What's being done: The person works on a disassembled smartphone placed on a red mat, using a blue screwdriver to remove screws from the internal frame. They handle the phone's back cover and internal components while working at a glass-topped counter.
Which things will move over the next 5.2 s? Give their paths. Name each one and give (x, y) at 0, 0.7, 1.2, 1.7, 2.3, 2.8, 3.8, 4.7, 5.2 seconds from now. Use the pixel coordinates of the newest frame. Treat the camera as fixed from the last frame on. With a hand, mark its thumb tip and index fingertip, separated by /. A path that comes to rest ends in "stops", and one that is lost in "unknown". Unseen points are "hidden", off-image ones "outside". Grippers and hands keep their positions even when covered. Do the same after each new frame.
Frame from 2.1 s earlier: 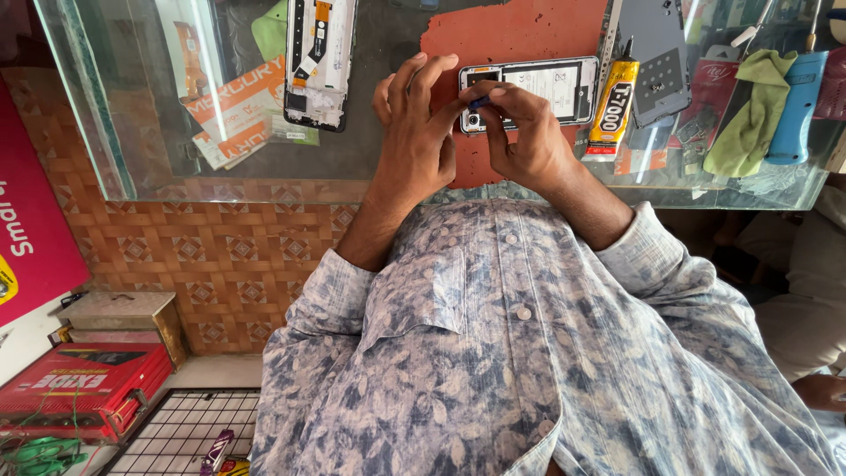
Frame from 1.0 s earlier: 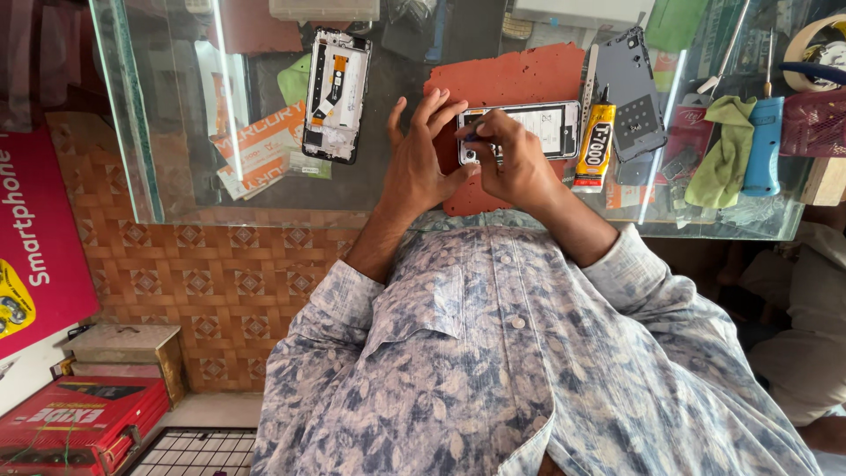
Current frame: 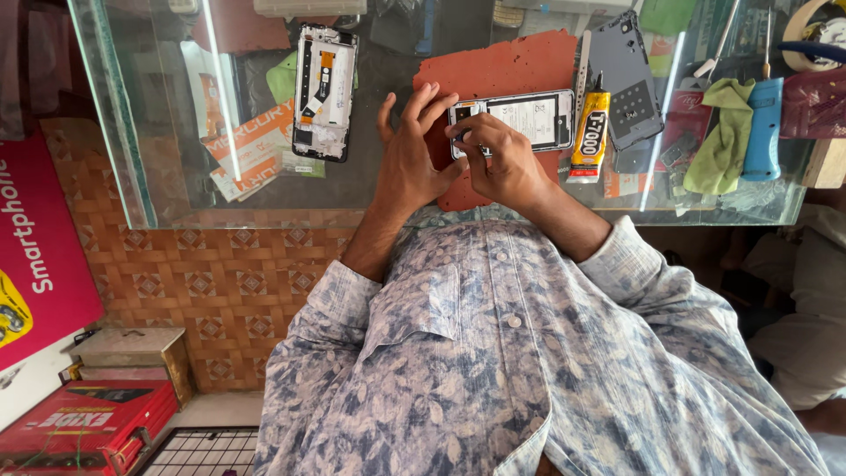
blue screwdriver: (461, 135) (687, 108) (653, 113) (520, 173) (506, 153) (532, 171) (496, 159) (467, 112) (470, 107)
left hand: (476, 160)/(445, 93) (477, 160)/(433, 93) (476, 162)/(434, 93) (492, 177)/(488, 164) (475, 174)/(472, 173) (483, 174)/(480, 165) (474, 159)/(467, 151) (435, 136)/(453, 115) (490, 169)/(442, 89)
right hand: (460, 143)/(471, 130) (679, 116)/(681, 118) (647, 121)/(655, 130) (502, 178)/(513, 174) (511, 164)/(507, 155) (518, 177)/(574, 172) (491, 164)/(515, 153) (476, 117)/(483, 101) (455, 111)/(486, 83)

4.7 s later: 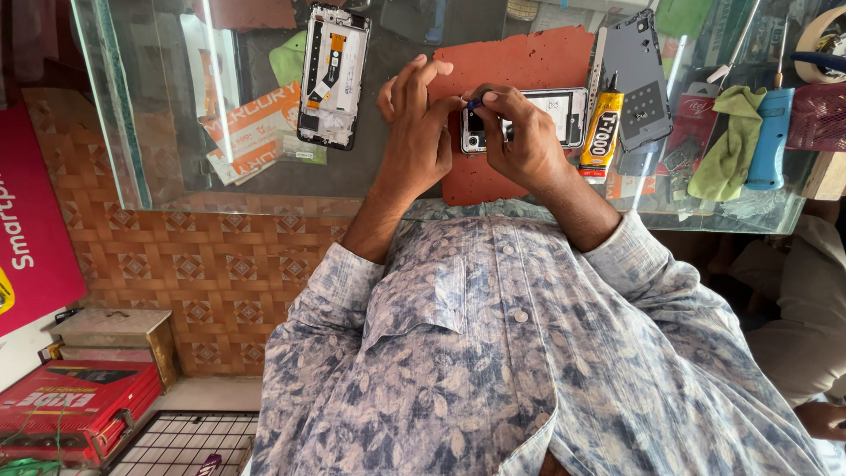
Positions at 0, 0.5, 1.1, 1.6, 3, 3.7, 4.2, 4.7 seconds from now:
blue screwdriver: (475, 103) (477, 98) (477, 105) (474, 104) (653, 135) (624, 128) (514, 171) (538, 160)
left hand: (439, 126)/(458, 106) (493, 163)/(450, 78) (482, 151)/(442, 75) (482, 147)/(443, 75) (487, 156)/(444, 79) (490, 160)/(471, 132) (493, 178)/(492, 168) (494, 165)/(494, 157)
right hand: (483, 109)/(492, 93) (462, 102)/(496, 74) (458, 115)/(488, 96) (457, 115)/(482, 102) (651, 136)/(653, 135) (626, 128)/(629, 131) (498, 172)/(512, 173) (527, 161)/(563, 140)

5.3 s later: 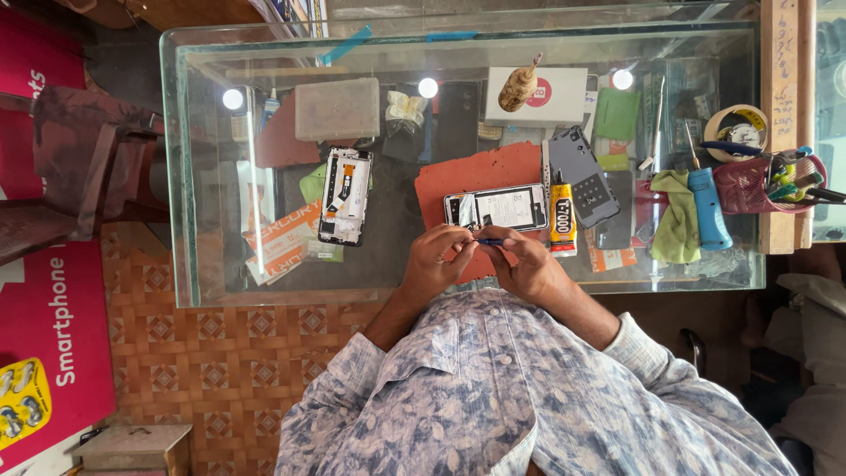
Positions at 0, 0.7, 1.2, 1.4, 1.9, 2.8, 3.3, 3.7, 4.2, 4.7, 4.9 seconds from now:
blue screwdriver: (492, 241) (477, 238) (467, 190) (478, 190) (485, 179) (486, 181) (480, 179) (480, 182) (467, 180) stops
left hand: (475, 245)/(471, 238) (466, 235)/(463, 227) (458, 203)/(450, 200) (457, 211)/(470, 195) (453, 210)/(471, 188) (483, 206)/(474, 191) (463, 210)/(467, 191) (470, 211)/(461, 179) (480, 222)/(445, 163) (481, 224)/(446, 165) (483, 222)/(457, 175)
right hand: (489, 252)/(506, 237) (478, 248)/(488, 243) (469, 199)/(482, 179) (487, 196)/(495, 177) (487, 186)/(502, 168) (486, 186)/(501, 165) (479, 183)/(492, 162) (467, 184)/(491, 164) (461, 185)/(473, 168) (458, 188)/(473, 160) (451, 187)/(471, 163)

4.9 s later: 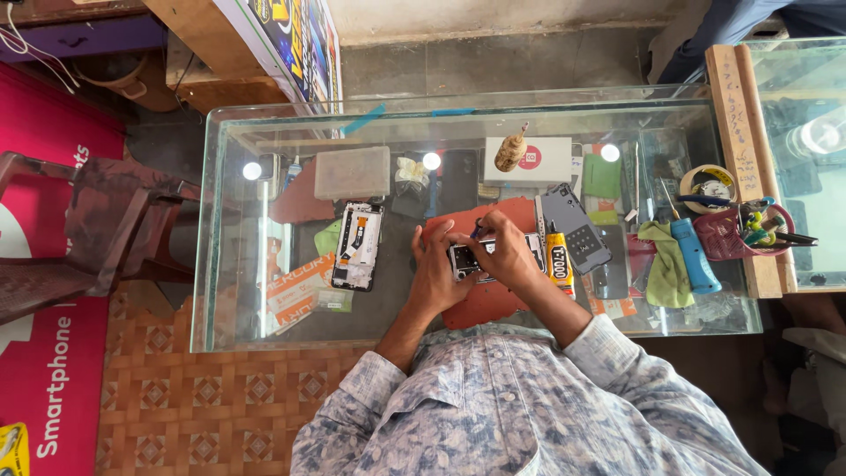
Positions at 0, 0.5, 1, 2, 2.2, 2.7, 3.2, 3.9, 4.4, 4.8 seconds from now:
blue screwdriver: (477, 231) (471, 240) (565, 207) (597, 242) (614, 239) (626, 243) (610, 241) (527, 283) (510, 286) (545, 260)
left hand: (490, 271)/(465, 225) (480, 267)/(455, 216) (499, 285)/(458, 220) (497, 280)/(460, 220) (493, 272)/(459, 219) (492, 270)/(463, 221) (496, 283)/(462, 226) (498, 301)/(495, 289) (489, 295)/(488, 285) (463, 301)/(457, 304)
right hand: (459, 237)/(478, 214) (467, 241)/(467, 230) (554, 218)/(587, 195) (595, 243)/(600, 239) (608, 239)/(616, 241) (619, 244)/(623, 245) (605, 240)/(612, 239) (524, 291)/(529, 289) (493, 291)/(504, 296) (534, 267)/(539, 258)

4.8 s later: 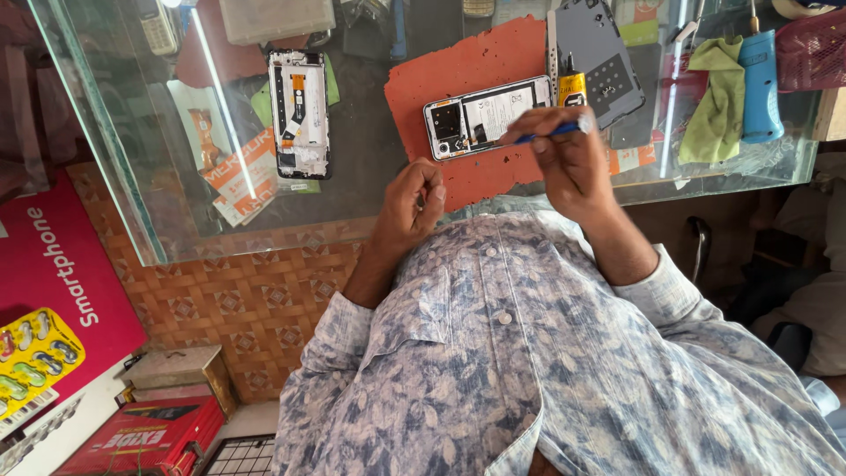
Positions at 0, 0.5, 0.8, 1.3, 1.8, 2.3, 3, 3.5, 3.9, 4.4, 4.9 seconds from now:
blue screwdriver: (550, 131) (511, 188) (510, 189) (506, 190) (478, 192) (441, 113) (436, 111) (438, 116) (440, 124) (440, 119) (455, 105)
left hand: (444, 186)/(436, 190) (463, 202)/(457, 195) (461, 202)/(453, 192) (461, 202)/(451, 195) (458, 191)/(448, 184) (420, 141)/(424, 120) (467, 169)/(418, 104) (457, 158)/(408, 101) (455, 156)/(406, 104) (455, 155)/(412, 103) (465, 164)/(422, 102)
right hand: (533, 140)/(541, 129) (494, 194)/(542, 189) (492, 194)/(535, 183) (489, 198)/(539, 188) (466, 198)/(494, 189) (454, 119)/(452, 103) (438, 122)/(450, 100) (437, 128)/(450, 110) (426, 134)/(439, 115) (427, 132)/(445, 115) (457, 119)/(471, 95)

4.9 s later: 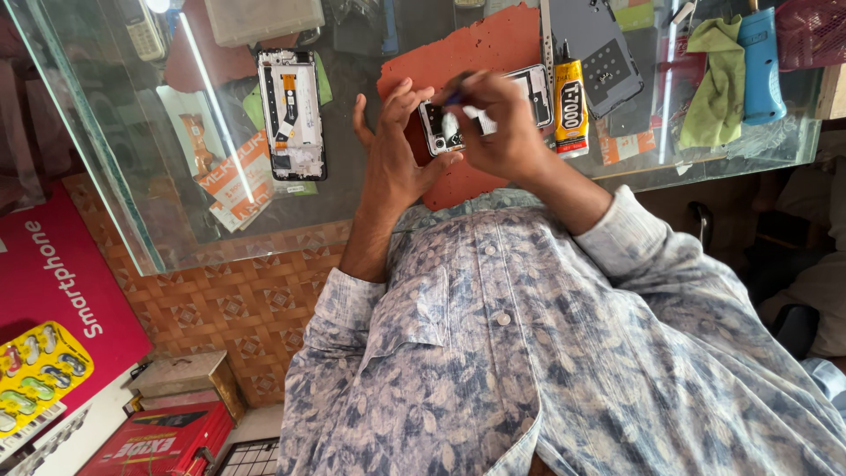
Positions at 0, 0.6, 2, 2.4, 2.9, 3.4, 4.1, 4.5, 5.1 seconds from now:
blue screwdriver: (453, 97) (628, 81) (511, 149) (542, 120) (592, 106) (523, 163) (493, 190) (493, 190) (507, 144)
left hand: (466, 157)/(419, 95) (449, 177)/(387, 93) (435, 168)/(422, 167) (479, 177)/(477, 163) (491, 162)/(487, 162) (451, 184)/(431, 173) (456, 198)/(432, 179) (459, 190)/(434, 173) (487, 140)/(469, 118)
right hand: (456, 111)/(470, 86) (614, 85)/(619, 73) (505, 154)/(506, 143) (545, 136)/(535, 132) (579, 109)/(598, 92) (515, 173)/(567, 154) (483, 203)/(527, 189) (482, 201)/(506, 186) (506, 149)/(521, 145)

